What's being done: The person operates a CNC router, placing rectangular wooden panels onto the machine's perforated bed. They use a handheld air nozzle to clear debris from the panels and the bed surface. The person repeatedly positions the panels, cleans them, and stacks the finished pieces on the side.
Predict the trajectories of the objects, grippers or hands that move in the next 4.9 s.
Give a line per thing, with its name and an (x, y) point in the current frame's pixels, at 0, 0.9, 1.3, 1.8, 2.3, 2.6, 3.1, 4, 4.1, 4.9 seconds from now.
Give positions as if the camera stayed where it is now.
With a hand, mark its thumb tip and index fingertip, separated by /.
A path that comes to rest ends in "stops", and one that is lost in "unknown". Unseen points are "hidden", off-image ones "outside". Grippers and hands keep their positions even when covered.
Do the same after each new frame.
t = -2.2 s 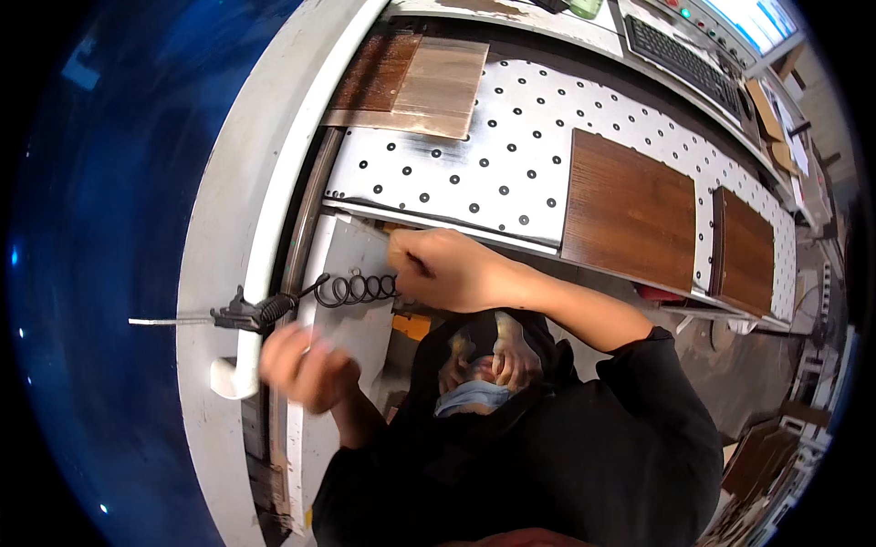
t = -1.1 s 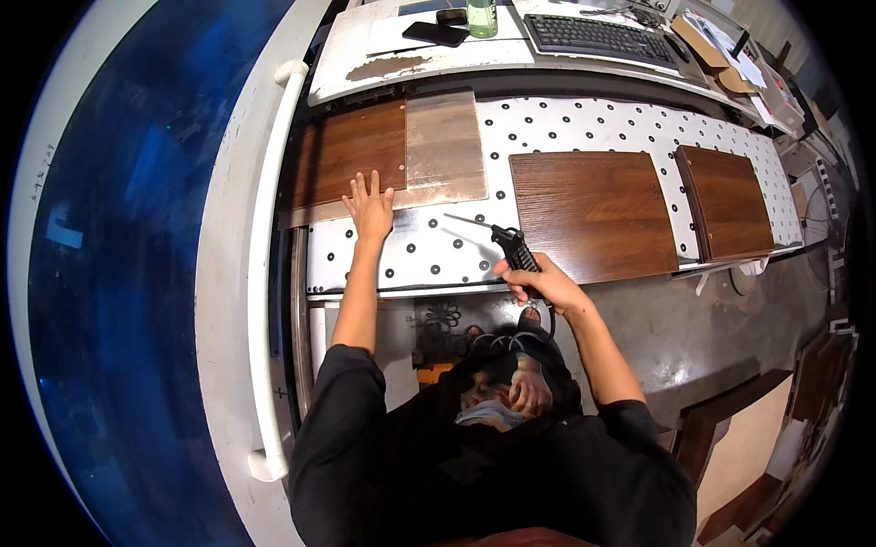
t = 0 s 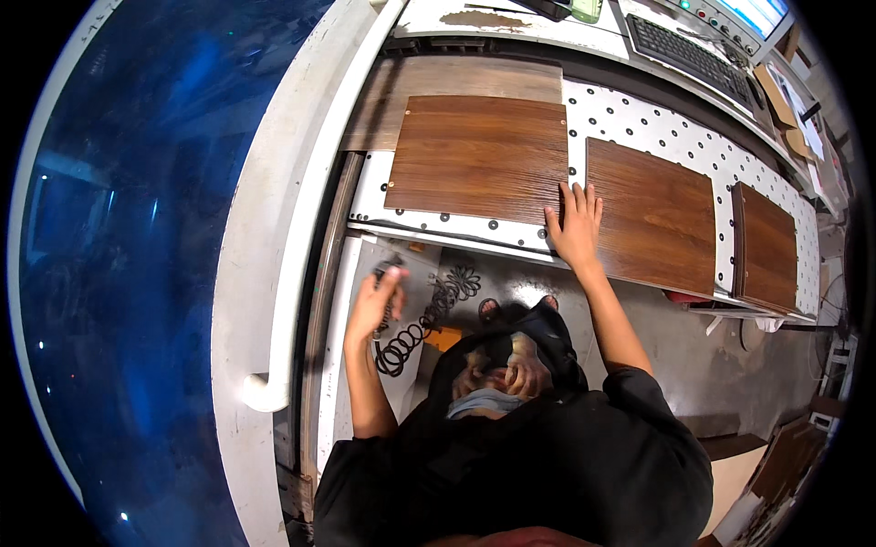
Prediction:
black air blow gun: (387, 278) (274, 354) (280, 359) stops
brown wooden panel: (479, 155) (479, 155) (473, 152) (522, 160) (714, 255) (753, 260) (756, 251) (766, 242) stops
brown wooden panel: (653, 216) (653, 216) (653, 216) (653, 216) (653, 216) (653, 216) (653, 216) (639, 216) (638, 217) (577, 198)
pale wooden backing board: (438, 79) (438, 79) (438, 79) (438, 79) (438, 79) (438, 79) (466, 109) (425, 103) (425, 102) (486, 85)
left hand: (395, 268)/(406, 278) (262, 366)/(220, 393) (402, 184)/(373, 167) (411, 160)/(413, 173) (686, 248)/(667, 221) (636, 232)/(640, 200) (469, 158)/(426, 139) (404, 152)/(372, 133) (404, 152)/(373, 134) (516, 197)/(495, 172)
right hand: (551, 209)/(567, 184) (546, 212)/(568, 191) (537, 206)/(560, 186) (588, 218)/(598, 205) (750, 330)/(750, 323) (751, 302)/(761, 322) (759, 281)/(765, 308) (695, 258)/(711, 253) (695, 258)/(711, 254) (648, 232)/(656, 228)

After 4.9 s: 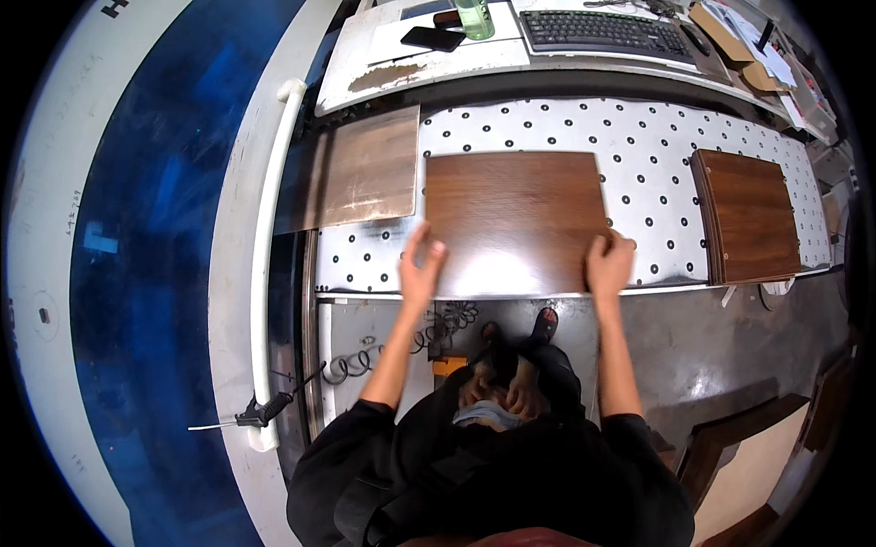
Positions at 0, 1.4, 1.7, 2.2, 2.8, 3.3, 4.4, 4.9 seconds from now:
brown wooden panel: (516, 223) (321, 173) (325, 168) (323, 174) (327, 177) (323, 181) (312, 225) (312, 225)
pale wooden backing board: (359, 170) (359, 170) (359, 170) (359, 170) (358, 172) (362, 172) (365, 203) (365, 203)
left hand: (442, 244)/(423, 223) (341, 202)/(319, 214) (341, 204)/(316, 211) (341, 209)/(318, 219) (353, 194)/(328, 207) (353, 193)/(325, 207) (421, 310)/(404, 297) (589, 451)/(593, 450)
right hand: (598, 239)/(609, 231) (479, 245)/(481, 218) (419, 220)/(418, 185) (409, 227)/(403, 205) (368, 235)/(363, 200) (368, 233)/(363, 199) (410, 254)/(396, 232) (397, 248)/(386, 227)

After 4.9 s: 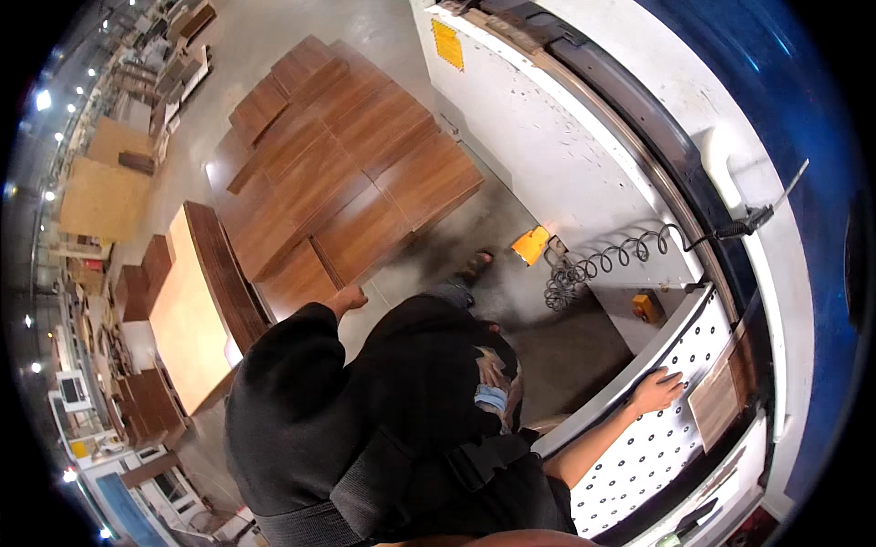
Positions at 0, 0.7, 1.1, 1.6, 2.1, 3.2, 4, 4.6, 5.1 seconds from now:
stack of brown wooden panels: (294, 284) (294, 284) (294, 284) (294, 284) (296, 286) (329, 298) (482, 453) (501, 526) (512, 518)
left hand: (371, 300)/(367, 299) (370, 274)/(373, 271) (358, 260)/(358, 257) (332, 346)/(333, 352) (288, 319)/(302, 331) (292, 309)/(303, 320) (508, 338)/(511, 322) (555, 448)/(564, 425) (551, 418)/(543, 418)
right hand: (670, 368)/(685, 374) (547, 330)/(544, 330) (490, 251)/(490, 257) (376, 239)/(380, 240) (341, 283)/(360, 280) (359, 300)/(376, 322) (435, 470)/(441, 457) (425, 515)/(433, 491) (411, 500)/(423, 473)

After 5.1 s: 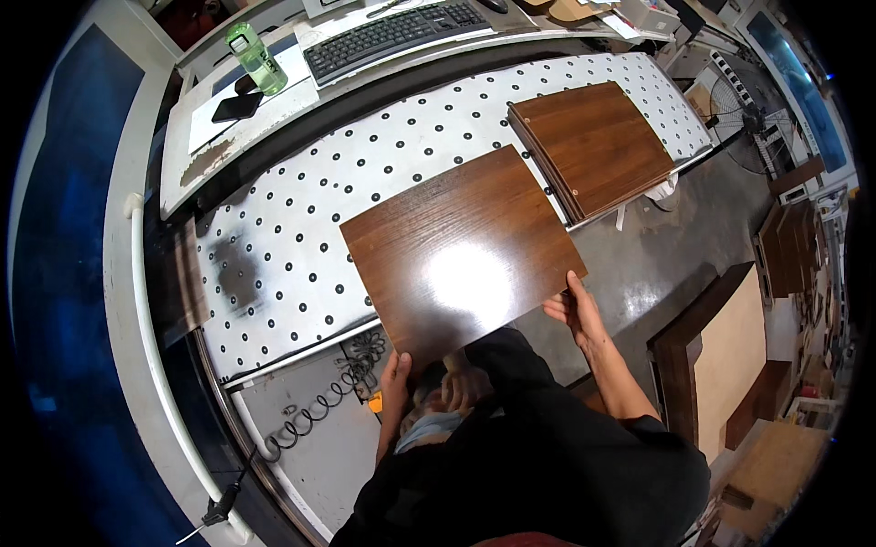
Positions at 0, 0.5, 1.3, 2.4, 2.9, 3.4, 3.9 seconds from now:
black air blow gun: (222, 506) (222, 506) (222, 513) (322, 312) (336, 300) (334, 297) (320, 292)
brown wooden panel: hidden (205, 252) (205, 252) (205, 252) (205, 252) (228, 270) (251, 292)
stack of brown wooden panels: (463, 250) (438, 216) (452, 215) (471, 191) stops
left hand: (402, 350)/(410, 335) (385, 317)/(379, 309) (214, 495)/(210, 524) (327, 323)/(314, 281) (224, 267)/(206, 259) (270, 294)/(250, 282) (323, 350)/(294, 318)
right hand: (572, 268)/(550, 283) (538, 255)/(534, 268) (536, 202)/(549, 196) (338, 353)/(323, 293) (336, 320)/(325, 310) (331, 322)/(326, 306) (304, 312)/(314, 304)

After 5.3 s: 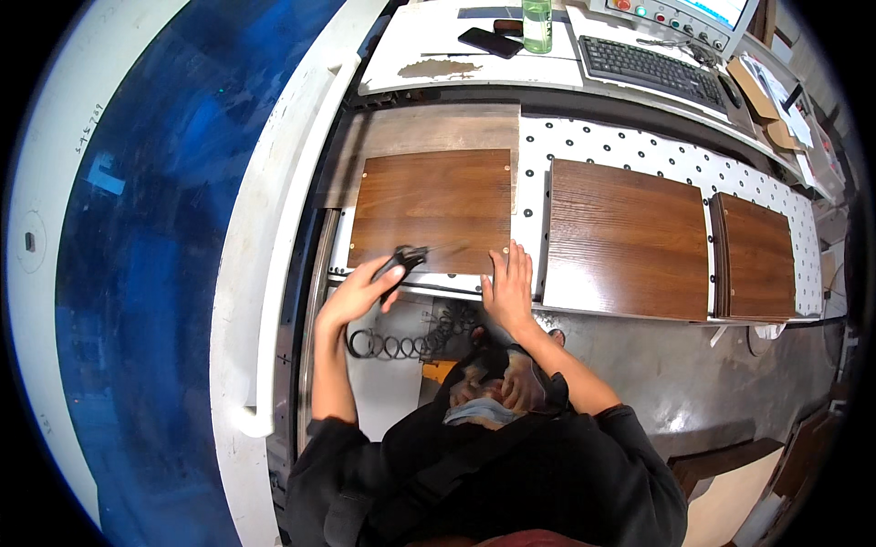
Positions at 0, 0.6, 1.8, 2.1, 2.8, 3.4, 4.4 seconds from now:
black air blow gun: (401, 264) (255, 383) (268, 386) stops
brown wooden panel: (434, 209) (434, 209) (558, 240) (675, 270) (758, 261) stops
pale wooden backing board: (424, 131) (424, 131) (424, 131) (424, 131) (424, 131) (440, 157) (392, 156)
left hand: (400, 267)/(399, 277) (267, 368)/(235, 385) (456, 235)/(445, 226) (578, 281)/(565, 235) (450, 232)/(431, 209) (439, 207)/(407, 186) (390, 208)/(364, 184)
right hand: (487, 277)/(497, 251) (487, 282)/(497, 253) (622, 310)/(625, 304) (671, 300)/(691, 289) (719, 268)/(731, 255) (727, 263)/(737, 251) (675, 259)/(689, 247)

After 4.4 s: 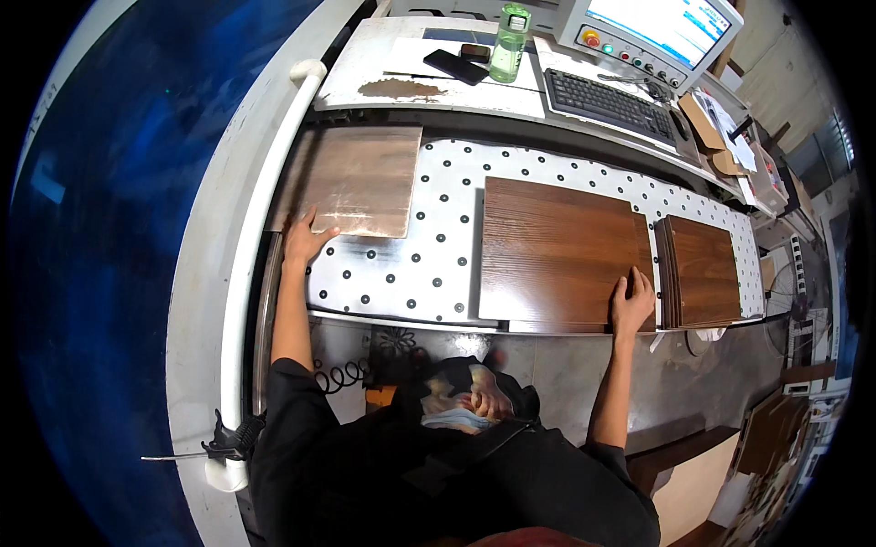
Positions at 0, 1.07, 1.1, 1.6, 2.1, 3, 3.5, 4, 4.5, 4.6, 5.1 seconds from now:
brown wooden panel: (561, 252) (337, 183) (338, 182) (330, 168) (314, 171) (312, 173) (300, 171) (309, 176) (317, 172) stops
pale wooden backing board: (352, 181) (389, 181) (389, 181) (389, 181) (389, 181) (388, 161) (396, 156) (381, 168) (378, 174) stops
left hand: (339, 234)/(311, 206) (349, 227)/(300, 235) (350, 226)/(299, 234) (336, 208)/(286, 212) (302, 209)/(285, 204) (312, 216)/(277, 220) (307, 216)/(273, 221) (309, 219)/(275, 223) (315, 215)/(279, 219) (315, 214)/(278, 217) (318, 208)/(284, 210)
right hand: (624, 279)/(635, 267) (419, 318)/(421, 289) (420, 318)/(421, 290) (419, 322)/(419, 292) (421, 326)/(419, 292) (401, 244)/(402, 215) (393, 242)/(395, 212) (320, 243)/(336, 205) (327, 237)/(339, 203) (327, 235)/(338, 202) (366, 284)/(365, 256)

